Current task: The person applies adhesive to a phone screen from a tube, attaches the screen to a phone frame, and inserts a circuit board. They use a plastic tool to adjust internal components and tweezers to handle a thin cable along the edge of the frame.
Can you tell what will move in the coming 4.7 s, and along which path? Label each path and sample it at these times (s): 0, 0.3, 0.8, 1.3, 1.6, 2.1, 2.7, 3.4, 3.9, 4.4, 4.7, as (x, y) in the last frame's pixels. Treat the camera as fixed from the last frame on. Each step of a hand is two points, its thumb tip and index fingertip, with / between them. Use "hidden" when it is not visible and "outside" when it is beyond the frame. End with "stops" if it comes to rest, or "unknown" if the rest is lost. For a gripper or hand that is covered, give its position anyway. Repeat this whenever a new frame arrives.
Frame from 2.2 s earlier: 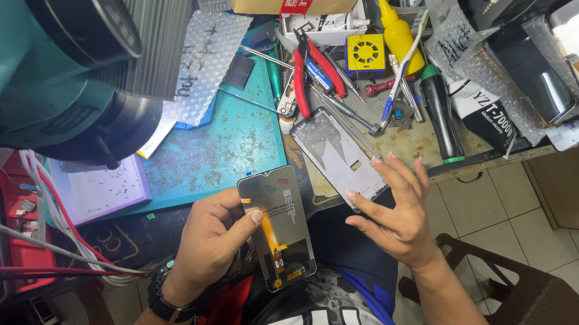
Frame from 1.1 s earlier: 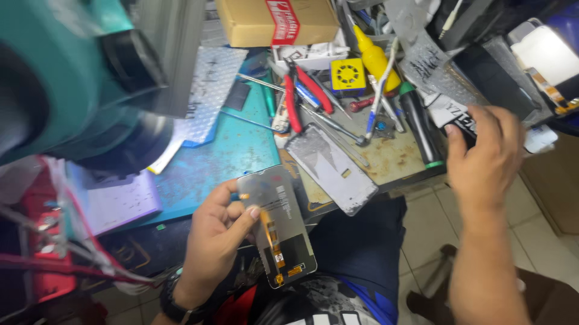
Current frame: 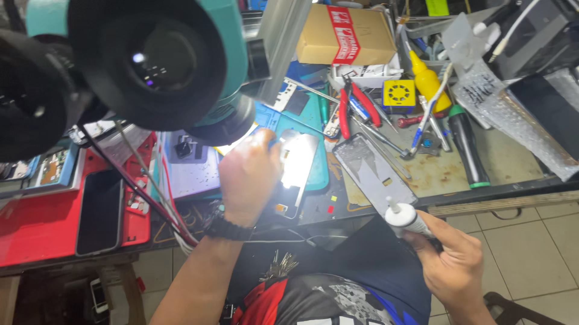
phone screen with orange flex cable: (294, 174) (288, 173) (288, 173) (288, 173) (288, 173) (288, 173) (288, 173) (290, 173) (330, 241) (326, 273) (330, 277)
black and white adhesive tube: (414, 224) (420, 244) (467, 238) (452, 251) (424, 272) (396, 275) (400, 274) (377, 239) (363, 243) (393, 244) (389, 247)
small white tube cap: (393, 204) (390, 232) (393, 175) (395, 134) stops
left hand: (280, 144)/(271, 136) (375, 228)/(386, 211) (413, 140)/(415, 135) (425, 240)/(429, 231) (388, 263)/(390, 257) (363, 261)/(360, 260) (344, 266)/(337, 255) (298, 202)/(262, 142) (332, 277)/(310, 200) (326, 247)/(340, 236) (330, 258)/(343, 246)
right hand: (405, 233)/(412, 209) (406, 257)/(406, 233) (452, 240)/(463, 219) (430, 259)/(435, 238) (411, 281)/(406, 256) (384, 284)/(376, 266) (404, 280)/(391, 267) (366, 249)/(363, 222) (359, 252)/(351, 226) (388, 257)/(385, 226) (404, 257)/(383, 227)

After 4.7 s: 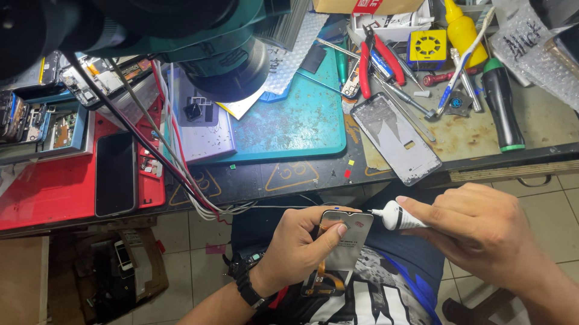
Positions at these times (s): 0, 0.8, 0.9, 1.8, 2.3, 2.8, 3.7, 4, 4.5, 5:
phone screen with orange flex cable: (342, 248) (344, 253) (344, 253) (341, 252) (338, 253) (337, 254) (335, 250) (335, 250) (349, 250) (354, 249)
black and white adhesive tube: (409, 218) (403, 221) (403, 221) (400, 222) (405, 223) (406, 224) (405, 224) (405, 223) (400, 221) (398, 225)
left hand: (342, 229)/(357, 217) (348, 234)/(363, 222) (347, 234)/(362, 222) (345, 232)/(359, 223) (344, 233)/(356, 224) (343, 238)/(353, 227) (340, 237)/(345, 231) (341, 237)/(344, 232) (347, 240)/(347, 214) (350, 240)/(345, 218)
right hand: (422, 231)/(403, 198) (410, 236)/(392, 203) (409, 237)/(392, 204) (410, 237)/(391, 205) (414, 236)/(395, 207) (410, 240)/(396, 209) (410, 237)/(399, 208) (411, 237)/(400, 208) (411, 235)/(398, 203) (406, 238)/(394, 207)

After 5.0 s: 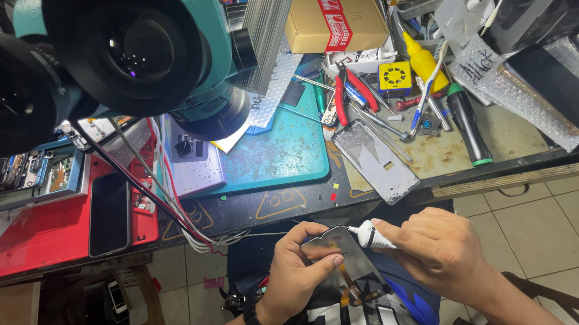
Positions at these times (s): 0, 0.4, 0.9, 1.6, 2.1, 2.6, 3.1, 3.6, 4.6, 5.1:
phone screen with orange flex cable: (345, 265) (345, 262) (342, 259) (334, 255) (328, 252) (321, 246) (312, 240) (307, 237) (312, 241) (311, 241)
left hand: (339, 257)/(333, 236) (338, 254)/(330, 232) (334, 251)/(326, 229) (324, 248)/(314, 225) (317, 243)/(307, 221) (309, 237)/(298, 216) (300, 232)/(287, 208) (295, 231)/(282, 207) (301, 235)/(287, 211) (301, 236)/(287, 210)
right hand: (390, 250)/(373, 221) (390, 251)/(373, 223) (391, 252)/(373, 225) (392, 255)/(370, 229) (393, 257)/(373, 232) (394, 260)/(373, 234) (388, 261)/(374, 234) stops

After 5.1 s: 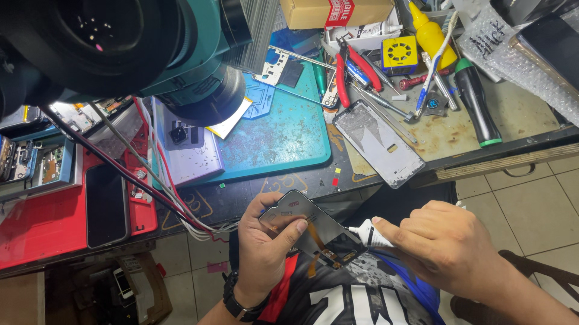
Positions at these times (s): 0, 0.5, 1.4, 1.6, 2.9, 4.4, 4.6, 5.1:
phone screen with orange flex cable: (311, 229) (307, 225) (299, 217) (299, 216) (296, 212) (300, 208) (324, 208) (366, 231)
black and white adhesive tube: (380, 236) (384, 238) (389, 238) (390, 238) (390, 236) (447, 227) (414, 236) (426, 218)
left hand: (301, 224)/(286, 198) (293, 220)/(279, 196) (280, 212)/(263, 187) (278, 208)/(261, 184) (272, 198)/(261, 178) (274, 199)/(261, 179) (294, 205)/(280, 183) (347, 238)/(332, 177)
right hand: (390, 249)/(375, 221) (397, 247)/(381, 223) (401, 249)/(386, 223) (402, 247)/(387, 223) (401, 249)/(389, 221) (428, 248)/(425, 213) (384, 240)/(400, 232) (398, 221)/(406, 213)

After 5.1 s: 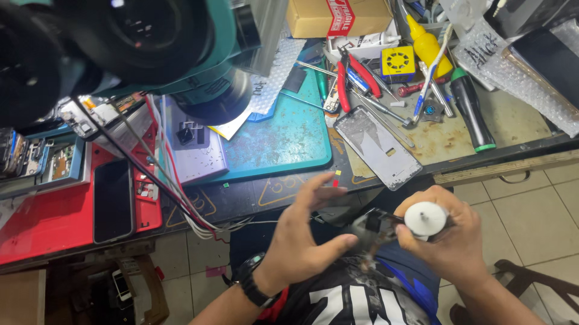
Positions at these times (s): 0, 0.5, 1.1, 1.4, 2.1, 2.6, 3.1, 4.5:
phone screen with orange flex cable: (366, 235) (353, 229) (349, 231) (349, 232) (348, 234) (347, 235) (347, 234) (350, 240)
black and white adhesive tube: (425, 223) (421, 205) (416, 224) stops
left hand: (348, 239)/(334, 179) (351, 227)/(357, 210) (345, 229)/(353, 213) (345, 230)/(355, 214) (345, 232)/(356, 214) (347, 233)/(355, 216) (345, 233)/(354, 215) (344, 233)/(343, 214)
right hand: (398, 226)/(406, 218) (417, 216)/(411, 199) (435, 237)/(411, 206) (432, 237)/(407, 207) (432, 239)/(408, 210) (435, 241)/(409, 211) (436, 242)/(412, 212) (434, 236)/(410, 205)

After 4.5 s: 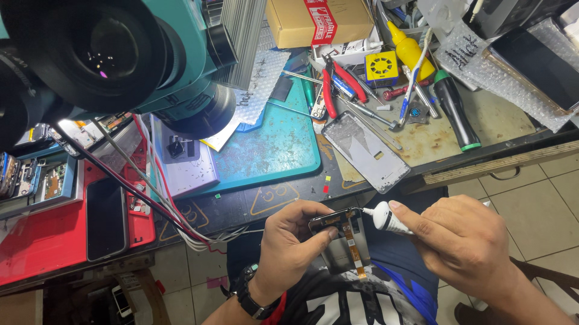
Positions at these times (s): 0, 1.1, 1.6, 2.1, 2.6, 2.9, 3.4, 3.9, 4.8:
phone screen with orange flex cable: (340, 240) (350, 237) (347, 234) (341, 229) (331, 224) (328, 222) (320, 220) (314, 219) (311, 220)
black and white adhesive tube: (398, 220) (394, 223) (392, 223) (391, 226) (389, 227) (388, 229) (387, 231) stops
left hand: (334, 233)/(333, 215) (338, 232)/(331, 216) (331, 227)/(324, 211) (323, 222)/(315, 209) (313, 217)/(303, 201) (307, 214)/(298, 199) (298, 212)/(287, 196) (288, 212)/(277, 196) (286, 212)/(275, 196)
right hand: (421, 231)/(395, 202) (414, 235)/(391, 204) (413, 236)/(389, 206) (411, 238)/(387, 208) (410, 240)/(386, 210) (409, 242)/(385, 213) (408, 245)/(383, 215) (408, 248)/(383, 217) (406, 249)/(382, 219)

